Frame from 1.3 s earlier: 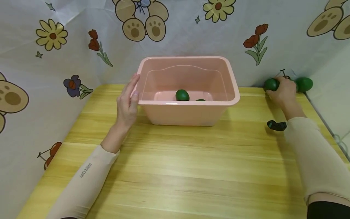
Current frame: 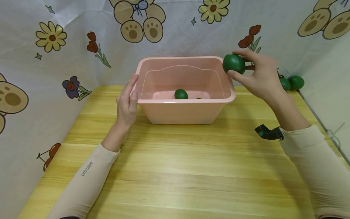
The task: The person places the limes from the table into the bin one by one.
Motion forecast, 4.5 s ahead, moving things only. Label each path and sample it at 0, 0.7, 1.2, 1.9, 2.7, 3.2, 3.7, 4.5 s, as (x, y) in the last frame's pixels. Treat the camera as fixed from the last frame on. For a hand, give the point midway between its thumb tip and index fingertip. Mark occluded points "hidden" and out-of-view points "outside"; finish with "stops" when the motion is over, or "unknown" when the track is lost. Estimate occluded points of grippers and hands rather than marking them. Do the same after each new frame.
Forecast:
green lime: (234, 64) (212, 84) hidden hidden hidden hidden hidden hidden
right hand: (233, 62) (211, 85) (220, 74) (247, 66) (273, 73) (285, 78) (288, 79) (283, 81)

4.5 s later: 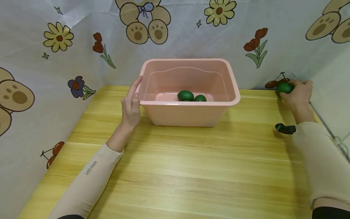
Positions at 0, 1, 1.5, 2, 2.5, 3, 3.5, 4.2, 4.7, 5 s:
green lime: (284, 89) (270, 86) (258, 76) (239, 69) (220, 88) (212, 100) hidden hidden hidden hidden
right hand: (290, 85) (275, 81) (261, 73) (243, 66) (223, 87) (225, 87) (253, 74) (289, 76) (305, 78) (310, 79)

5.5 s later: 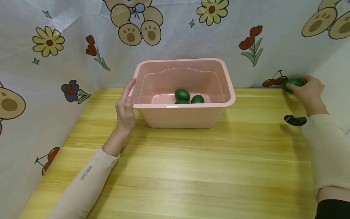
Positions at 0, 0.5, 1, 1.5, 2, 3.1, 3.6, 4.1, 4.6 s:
green lime: (293, 85) (293, 85) (288, 84) (270, 76) (249, 73) (185, 96) hidden hidden hidden
right hand: (300, 80) (296, 81) (292, 77) (275, 68) (256, 65) (190, 91) (195, 89) (219, 77) (247, 71)

